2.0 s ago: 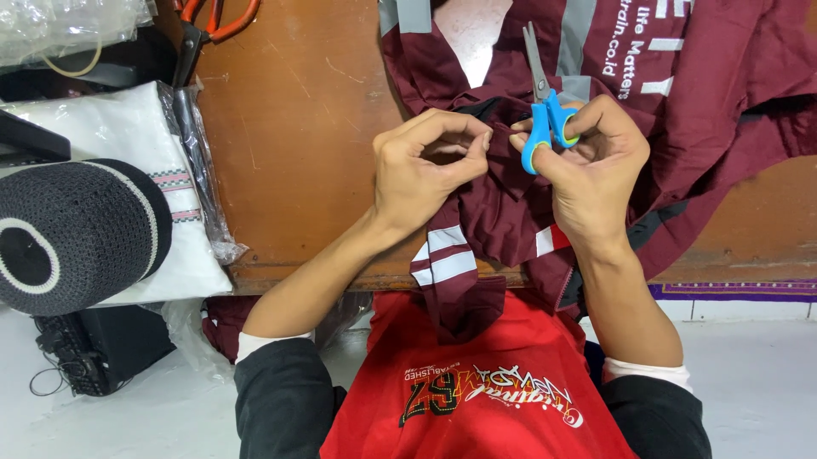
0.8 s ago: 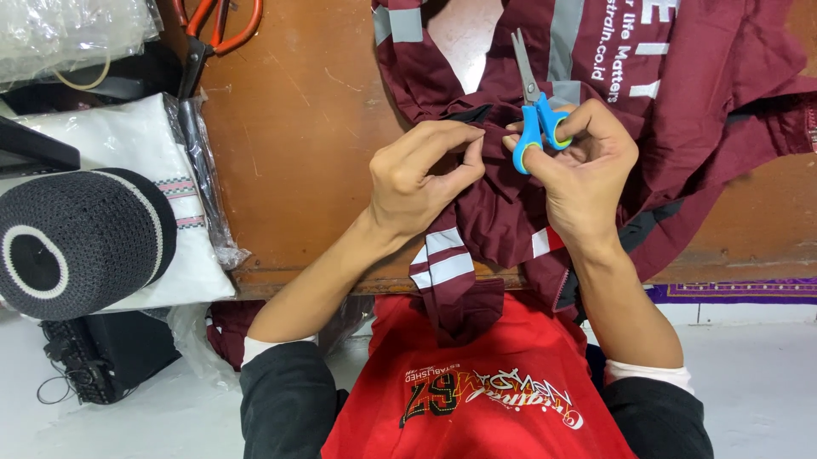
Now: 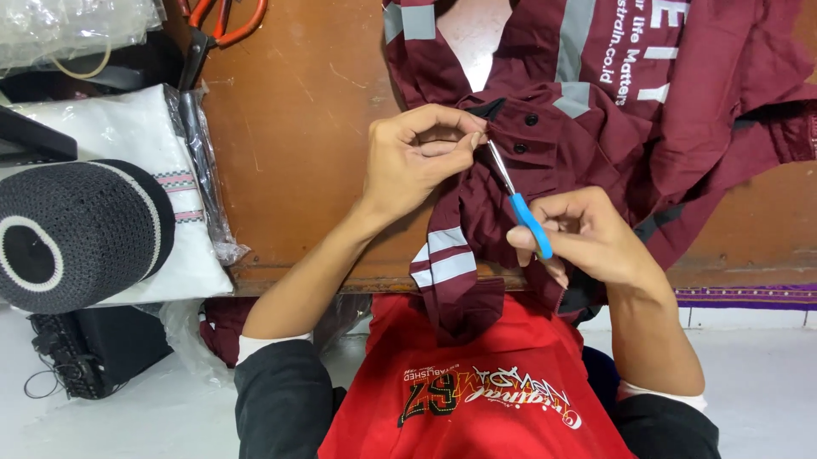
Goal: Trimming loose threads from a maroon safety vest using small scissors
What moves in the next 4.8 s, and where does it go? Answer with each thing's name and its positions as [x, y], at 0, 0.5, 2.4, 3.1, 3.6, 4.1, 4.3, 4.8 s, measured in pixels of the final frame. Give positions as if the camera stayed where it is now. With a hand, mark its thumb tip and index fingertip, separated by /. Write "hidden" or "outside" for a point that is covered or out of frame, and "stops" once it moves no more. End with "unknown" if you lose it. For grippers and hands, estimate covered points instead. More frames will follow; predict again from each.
small blue-handled scissors: [517, 201] [519, 193] [551, 129] [515, 154] [519, 129] stops
left hand: [480, 139]/[478, 128] [477, 143]/[476, 131] [416, 55]/[444, 22] [474, 145]/[469, 134] [479, 154]/[482, 142] [477, 152]/[484, 146] stops
right hand: [509, 238]/[529, 259] [513, 228]/[529, 243] [534, 160]/[564, 176] [519, 169]/[546, 190] [511, 168]/[536, 174] stops

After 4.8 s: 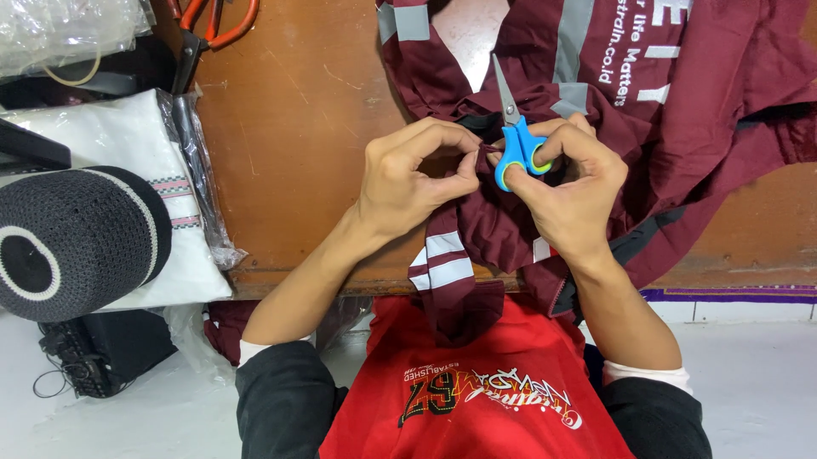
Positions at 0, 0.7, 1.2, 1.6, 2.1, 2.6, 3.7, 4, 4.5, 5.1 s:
small blue-handled scissors: [516, 129] [509, 221] [505, 204] [570, 179] [519, 128] [518, 130] [504, 206] [504, 216] [527, 134] [523, 138]
right hand: [509, 165]/[535, 172] [499, 263]/[525, 271] [498, 244]/[514, 264] [525, 198]/[563, 216] [511, 164]/[545, 174] [512, 165]/[545, 177] [499, 234]/[504, 261] [499, 249]/[505, 269] [523, 169]/[556, 184] [521, 172]/[551, 188]

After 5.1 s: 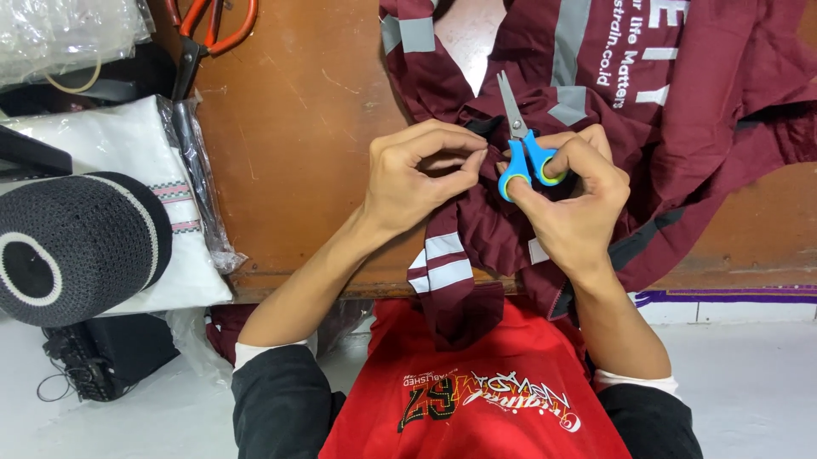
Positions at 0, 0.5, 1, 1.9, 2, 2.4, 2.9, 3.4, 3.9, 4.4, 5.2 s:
small blue-handled scissors: [521, 140] [547, 207] [500, 210] [500, 206] [497, 218] [526, 188] [502, 192] [537, 147] [514, 143] [523, 143] [551, 137]
left hand: [483, 156]/[484, 147] [478, 154]/[478, 152] [478, 156]/[478, 149] [476, 148]/[478, 148] [470, 145]/[468, 141] outside outside [449, 179]/[461, 167] [464, 172]/[475, 165] [472, 169]/[480, 164] [489, 175]/[498, 149]
right hand: [519, 174]/[549, 190] [500, 225]/[552, 240] [492, 237]/[499, 263] [488, 234]/[499, 263] [484, 249]/[500, 273] [498, 225]/[542, 248] [498, 223]/[520, 230] [524, 186]/[555, 195] [507, 183]/[531, 187] [511, 181]/[540, 186] [524, 172]/[565, 183]

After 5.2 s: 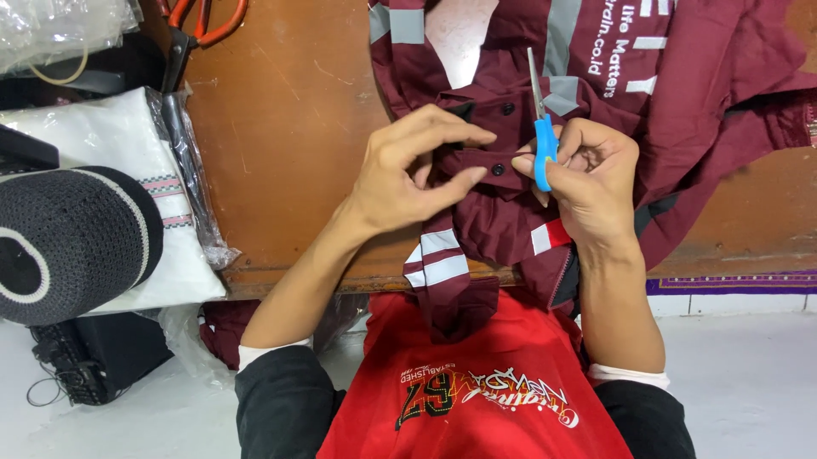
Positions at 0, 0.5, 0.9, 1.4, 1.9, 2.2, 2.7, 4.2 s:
small blue-handled scissors: [543, 126] [541, 133] [537, 132] [528, 133] [529, 132] [533, 127] [563, 182] [530, 208]
left hand: [481, 163]/[490, 137] [491, 167]/[494, 150] [490, 160]/[499, 157] [486, 155]/[488, 159] [483, 152]/[482, 155] [483, 151]/[480, 154] [473, 155]/[471, 158] [476, 158]/[473, 159]
right hand: [516, 162]/[556, 172] [509, 163]/[546, 177] [517, 166]/[547, 178] [513, 174]/[538, 182] [515, 170]/[538, 178] [519, 165]/[541, 175] [524, 222]/[561, 229] [533, 238]/[539, 260]

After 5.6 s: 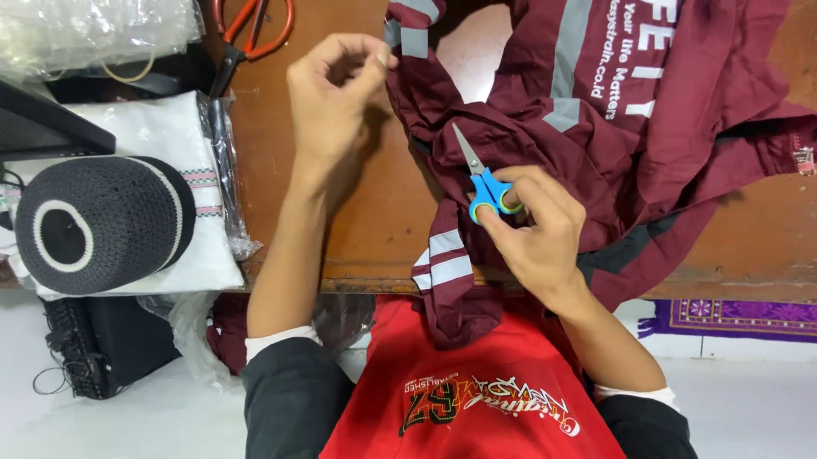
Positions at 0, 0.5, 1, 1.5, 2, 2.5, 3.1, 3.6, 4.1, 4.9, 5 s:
small blue-handled scissors: [483, 180] [501, 168] [538, 153] [551, 155] [541, 160] [543, 158] [544, 155] [541, 156] [529, 225] [531, 216] [530, 217]
left hand: [383, 55]/[387, 53] [328, 13]/[337, 26] [429, 58]/[432, 60] [501, 171]/[503, 160] [499, 168]/[499, 169] [496, 165]/[494, 165] [493, 167]/[497, 158] [489, 164]/[493, 165] [493, 162]/[494, 162] stops
right hand: [488, 199]/[515, 216] [498, 202]/[517, 203] [525, 190]/[551, 198] [520, 184]/[558, 197] [519, 187]/[549, 198] [518, 184]/[551, 197] [515, 181]/[548, 195] [516, 182]/[547, 197] [525, 262]/[542, 276] [530, 242]/[538, 266] [530, 244]/[540, 268]

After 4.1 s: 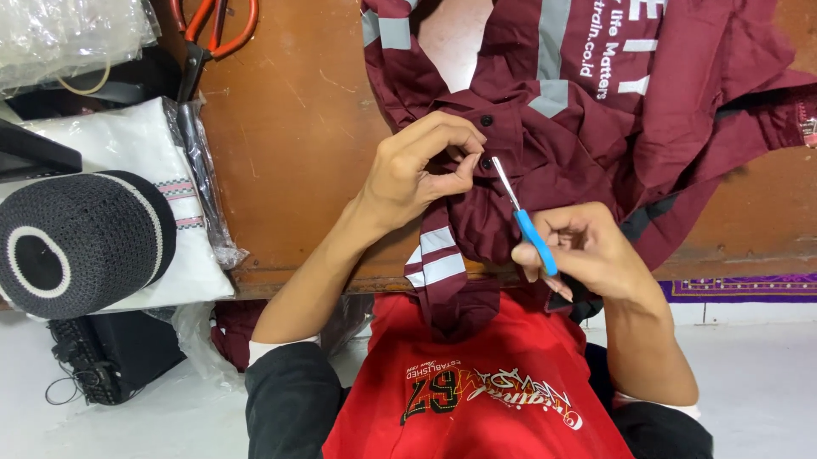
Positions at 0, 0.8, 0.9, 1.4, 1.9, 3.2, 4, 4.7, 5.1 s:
small blue-handled scissors: [521, 215] [522, 206] [521, 207] [508, 167] [487, 163] [534, 138] [524, 152] [514, 152] [516, 151]
left hand: [478, 152]/[479, 153] [482, 153]/[484, 155] [481, 153]/[483, 155] [470, 145]/[469, 143] [303, 2]/[283, 8] [465, 154]/[474, 149] [477, 163]/[476, 159] [469, 156]/[481, 153] [471, 156]/[479, 154]
right hand: [518, 255]/[537, 267] [523, 234]/[532, 257] [523, 236]/[534, 259] [505, 188]/[533, 203] [491, 194]/[513, 195] [500, 166]/[542, 178] [500, 174]/[538, 195] [498, 168]/[526, 188] [500, 169]/[530, 189]

